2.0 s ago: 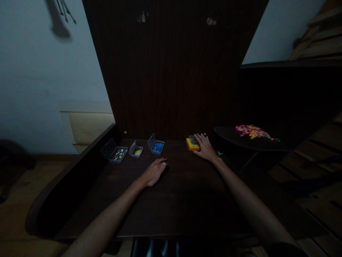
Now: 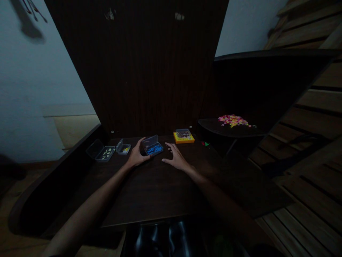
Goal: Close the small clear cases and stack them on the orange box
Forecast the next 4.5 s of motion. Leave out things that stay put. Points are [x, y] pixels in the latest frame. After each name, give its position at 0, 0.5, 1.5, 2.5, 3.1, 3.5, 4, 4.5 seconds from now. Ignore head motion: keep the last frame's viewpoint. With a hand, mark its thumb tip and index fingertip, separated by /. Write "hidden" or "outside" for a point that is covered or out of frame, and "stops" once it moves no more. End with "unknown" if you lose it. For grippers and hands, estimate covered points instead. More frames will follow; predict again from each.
clear case with blue pieces: [154, 149] [159, 159] stops
left hand: [152, 155]/[146, 137] [154, 165]/[155, 145] [158, 166]/[161, 154] [157, 166]/[161, 156] [158, 166]/[161, 156] [158, 167]/[157, 148] [157, 167]/[159, 154] [156, 162]/[159, 154]
right hand: [163, 160]/[164, 143] [162, 166]/[162, 143] [162, 166]/[158, 152] [162, 165]/[158, 155] [163, 165]/[158, 154] [163, 166]/[160, 150] [164, 162]/[161, 149] [165, 159]/[162, 148]

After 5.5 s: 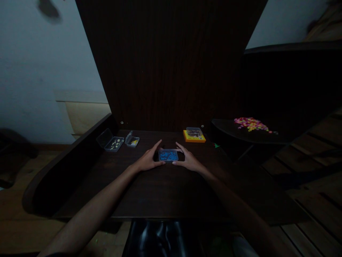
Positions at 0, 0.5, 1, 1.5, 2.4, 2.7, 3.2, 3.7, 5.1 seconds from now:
clear case with blue pieces: [168, 156] [166, 156] [171, 146] [191, 130] [192, 129] [191, 128] [194, 128] stops
small clear case with yellow pieces: [133, 141] [133, 141] [133, 141] [133, 141] [133, 142] [135, 142] [152, 147] [166, 158] [168, 152]
left hand: [165, 163]/[161, 140] [166, 163]/[163, 140] [166, 159]/[157, 135] [146, 143]/[145, 128] [137, 142]/[130, 130] [139, 144]/[132, 131] [152, 152]/[149, 135] [164, 164]/[165, 142] [151, 145]/[152, 136]
right hand: [173, 163]/[175, 142] [169, 163]/[163, 154] [179, 152]/[170, 144] [193, 133]/[190, 128] [196, 134]/[191, 125] [196, 136]/[190, 126] [174, 157]/[170, 144] [169, 165]/[169, 145] [173, 159]/[168, 152]

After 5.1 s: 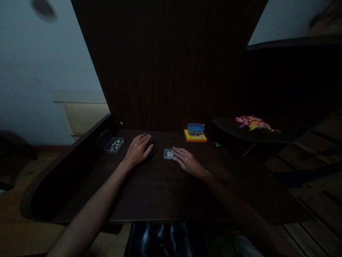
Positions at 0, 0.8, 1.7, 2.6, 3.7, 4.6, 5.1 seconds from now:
small clear case with yellow pieces: [169, 153] [173, 150] [176, 148] stops
clear case with white pieces: [114, 145] [124, 143] [166, 153] [168, 153] [168, 154] [168, 154] [184, 133]
left hand: [152, 146]/[152, 137] [130, 147]/[133, 146] [165, 164]/[174, 162] [168, 162]/[161, 138] [168, 161]/[171, 153] [169, 161]/[169, 146] [166, 156]/[163, 141]
right hand: [175, 159]/[169, 152] [177, 155]/[173, 147] [171, 164]/[179, 138] [173, 163]/[181, 137] [174, 162]/[168, 151] [173, 163]/[169, 151] [188, 141]/[185, 131]

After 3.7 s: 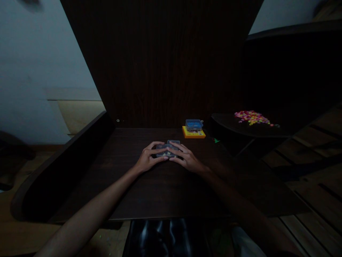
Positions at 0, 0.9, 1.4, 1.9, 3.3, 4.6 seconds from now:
small clear case with yellow pieces: [174, 143] [174, 143] [174, 143] [174, 143] [172, 144] [194, 116]
clear case with white pieces: [166, 151] [166, 151] [181, 129] [193, 121] stops
left hand: [166, 158]/[169, 150] [167, 158]/[167, 142] [163, 153]/[161, 138] [163, 157]/[166, 149] [163, 157]/[166, 152] [163, 157]/[166, 153]
right hand: [172, 159]/[166, 148] [171, 160]/[166, 148] [186, 138]/[183, 127] [197, 125]/[195, 119] [172, 151]/[167, 142] [197, 120]/[191, 115]

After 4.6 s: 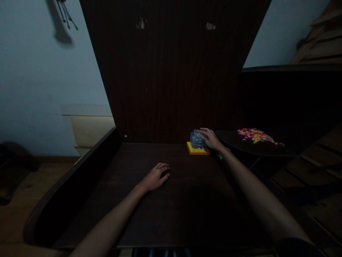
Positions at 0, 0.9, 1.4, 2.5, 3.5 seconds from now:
right hand: [202, 137]/[195, 131] [203, 137]/[197, 131] [203, 138]/[195, 132] [197, 138]/[194, 131] [195, 140]/[193, 131]

